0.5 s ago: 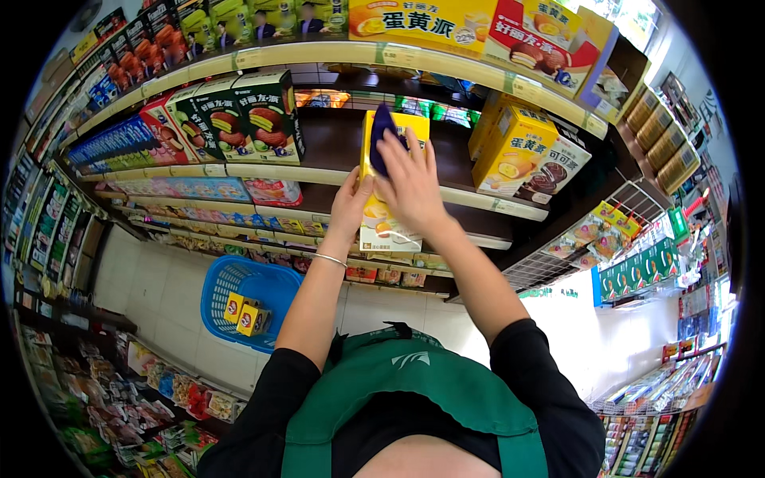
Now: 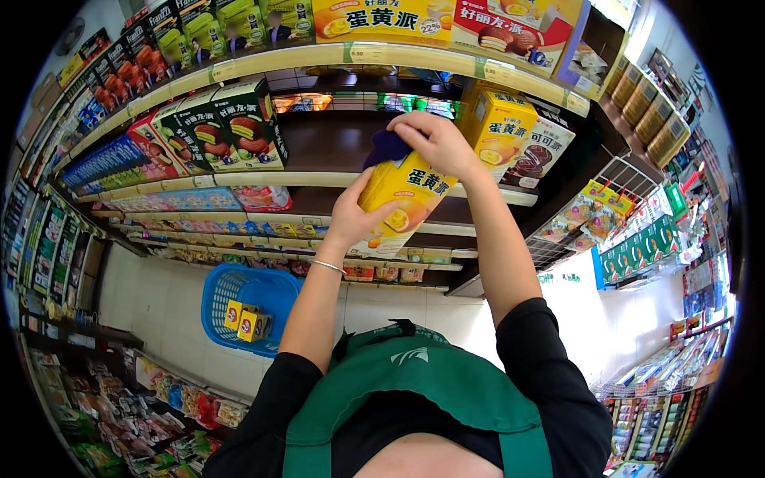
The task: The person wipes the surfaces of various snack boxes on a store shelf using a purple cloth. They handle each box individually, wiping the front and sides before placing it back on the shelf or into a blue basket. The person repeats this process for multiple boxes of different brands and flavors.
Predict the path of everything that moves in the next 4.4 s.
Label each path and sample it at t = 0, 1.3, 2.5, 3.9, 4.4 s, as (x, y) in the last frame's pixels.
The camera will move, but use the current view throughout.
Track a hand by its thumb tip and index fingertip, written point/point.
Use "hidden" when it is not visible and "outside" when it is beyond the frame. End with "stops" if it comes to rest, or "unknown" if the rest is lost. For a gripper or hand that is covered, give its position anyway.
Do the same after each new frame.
yellow egg-yolk pie box: (402, 201) (383, 185) (401, 172) (383, 151) (404, 156)
purple cloth: (386, 147) (402, 121) (415, 125) (441, 190) (406, 156)
left hand: (394, 205)/(377, 170) (348, 174)/(377, 166) (380, 176)/(369, 157) (357, 161)/(369, 149) (395, 183)/(380, 163)
right hand: (400, 130)/(395, 128) (419, 138)/(410, 111) (433, 139)/(426, 117) (447, 165)/(442, 157) (376, 185)/(370, 159)

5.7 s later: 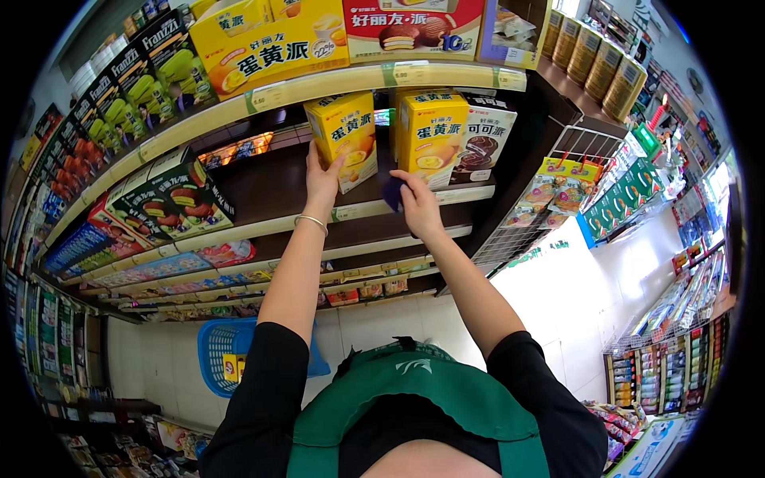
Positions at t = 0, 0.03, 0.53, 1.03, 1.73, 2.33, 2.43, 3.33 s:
yellow egg-yolk pie box: (345, 141) (348, 140) (371, 131) stops
purple cloth: (393, 194) (392, 192) (378, 202) (373, 191) (244, 220) (256, 210) (257, 217) (209, 222)
dark green matcha pie box: (191, 195) (191, 195) (191, 195) (191, 195) (185, 194) (185, 211) (185, 211) (212, 253)
left hand: (342, 157)/(319, 137) (344, 154)/(322, 136) (364, 153)/(336, 132) (350, 168)/(326, 153) (193, 232)/(187, 224) (213, 224)/(199, 208) (215, 228)/(204, 209) (204, 244)/(216, 238)
right hand: (403, 188)/(395, 175) (401, 186)/(393, 172) (388, 197)/(381, 181) (381, 187)/(374, 174) (212, 200)/(232, 162) (239, 207)/(232, 168) (237, 212)/(230, 175) (218, 253)/(207, 213)

